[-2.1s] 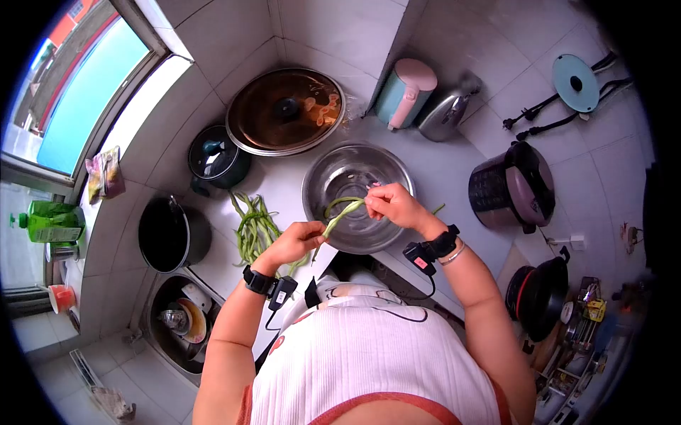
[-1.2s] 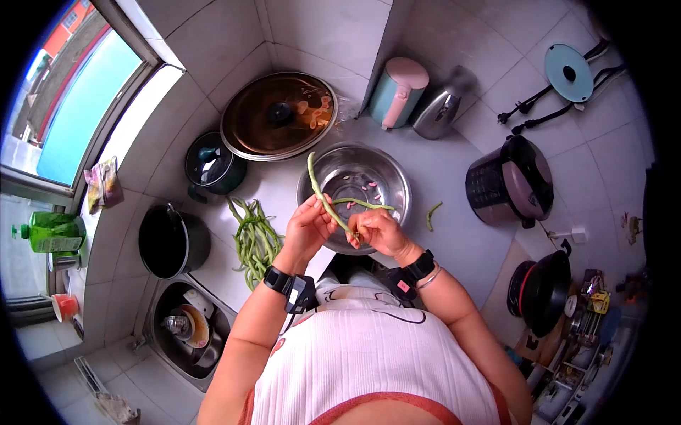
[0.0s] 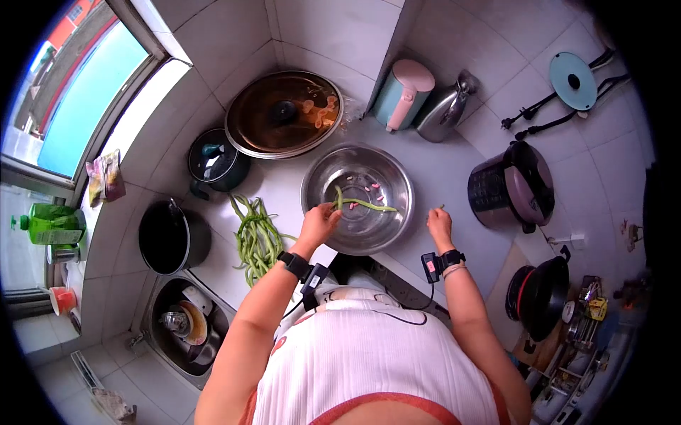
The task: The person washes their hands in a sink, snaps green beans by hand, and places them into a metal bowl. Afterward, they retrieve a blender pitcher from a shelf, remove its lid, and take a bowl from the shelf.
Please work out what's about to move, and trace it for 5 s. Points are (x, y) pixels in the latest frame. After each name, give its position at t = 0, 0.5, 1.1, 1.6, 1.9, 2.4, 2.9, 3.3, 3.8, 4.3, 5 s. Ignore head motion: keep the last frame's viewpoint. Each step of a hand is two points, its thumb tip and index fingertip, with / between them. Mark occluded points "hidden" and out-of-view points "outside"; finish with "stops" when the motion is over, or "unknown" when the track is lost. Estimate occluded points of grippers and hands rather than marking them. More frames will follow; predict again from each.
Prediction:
large steel bowl: (358, 199) (358, 199) (351, 198) (317, 200) (297, 205) (322, 219) stops
green bean: (337, 202) (308, 238) stops
green bean: hidden hidden (281, 276) (323, 235) (317, 241) (289, 252) (310, 246) (306, 242) (303, 240) (301, 228) (305, 220)
left hand: (338, 212)/(333, 208) (300, 250)/(290, 252) (285, 259)/(279, 262) (329, 213)/(335, 228) (320, 224)/(325, 235) (289, 232)/(296, 241) (319, 234)/(323, 247) (319, 239)/(319, 244) (309, 226)/(313, 233) (264, 212)/(272, 211) (290, 212)/(297, 212)
right hand: (429, 210)/(428, 217) (431, 218)/(437, 223) (408, 202)/(406, 202) (376, 200)/(377, 180) (347, 218)/(341, 199) (374, 225)/(369, 208) (345, 220)/(338, 210) (345, 220)/(342, 217) (328, 215)/(322, 220) (326, 249)/(322, 255) (355, 225)/(361, 233)

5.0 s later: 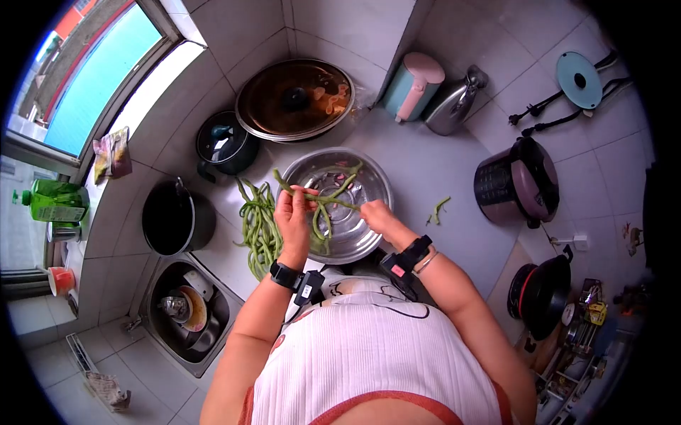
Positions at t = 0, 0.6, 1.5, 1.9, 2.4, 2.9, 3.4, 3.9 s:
green bean: (316, 198) (325, 215) (325, 215) (325, 215) (325, 215) (325, 215) (325, 215) hidden
green bean: hidden (257, 216) (252, 217) (294, 204) (323, 202) (326, 191) (300, 179) (324, 178)
left hand: (300, 191)/(306, 191) (254, 222)/(251, 218) (230, 234)/(232, 228) (269, 233)/(274, 232) (297, 224)/(304, 225) (322, 215)/(331, 220) (308, 194)/(318, 196) (325, 203)/(332, 205)
right hand: (363, 210)/(369, 219) (432, 214)/(429, 213) (415, 202)/(410, 200) (341, 199)/(332, 181) (360, 186)/(357, 180) (340, 193)/(335, 189) (336, 212)/(336, 224) (341, 211)/(343, 224)

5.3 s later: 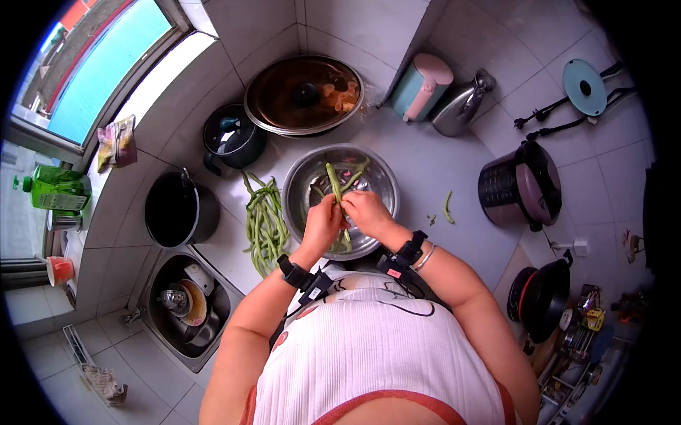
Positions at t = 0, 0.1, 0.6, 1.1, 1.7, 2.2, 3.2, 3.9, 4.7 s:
green bean: (336, 189) (337, 190) (343, 200) (349, 217) (350, 220) (349, 220) (357, 225) (358, 227) (352, 227)
left hand: (339, 206)/(343, 202) (340, 206)/(342, 205) (340, 208)/(346, 205) (344, 212)/(351, 217) (346, 209)/(345, 216) (347, 209)/(346, 215) (345, 200)/(348, 206) (340, 204)/(344, 212) (342, 209)/(345, 213)
right hand: (344, 203)/(347, 205) (345, 204)/(347, 207) (351, 205)/(348, 208) (353, 209)/(356, 216) (351, 205)/(351, 210) (350, 203)/(349, 207) (351, 198)/(353, 199) (349, 197)/(350, 199) (352, 209)/(349, 203)

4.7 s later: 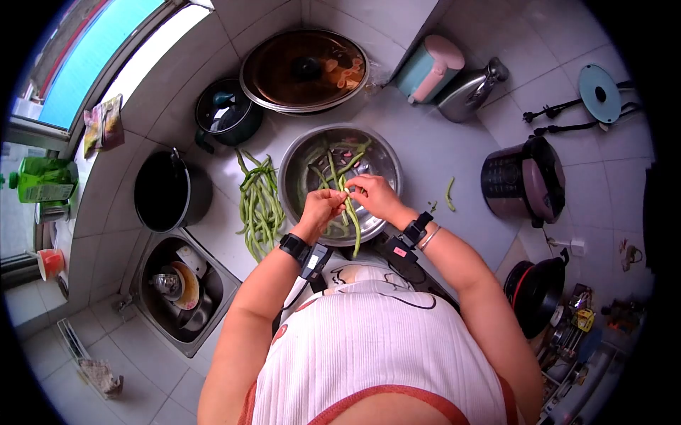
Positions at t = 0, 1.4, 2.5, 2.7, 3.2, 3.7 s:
left hand: (342, 193)/(346, 197) (284, 209)/(265, 193) (481, 318)/(482, 320) (495, 339)/(496, 338) (521, 360)/(522, 357) (574, 376)/(576, 374)
right hand: (354, 193)/(351, 187) (403, 183)/(417, 173) (477, 379)/(481, 379) (471, 398)/(475, 400) outside outside

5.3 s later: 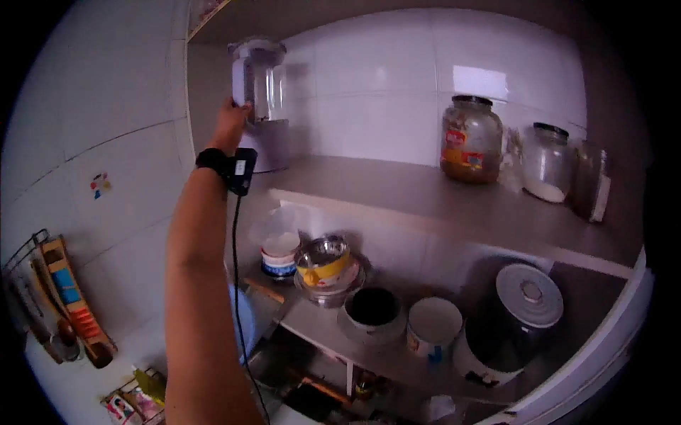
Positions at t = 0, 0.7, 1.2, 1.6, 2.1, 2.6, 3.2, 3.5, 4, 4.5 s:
small black bowl: (373, 306) (373, 306) (373, 306) (373, 306) (373, 306) (373, 306) (373, 306) (373, 306) (368, 305) (365, 295)

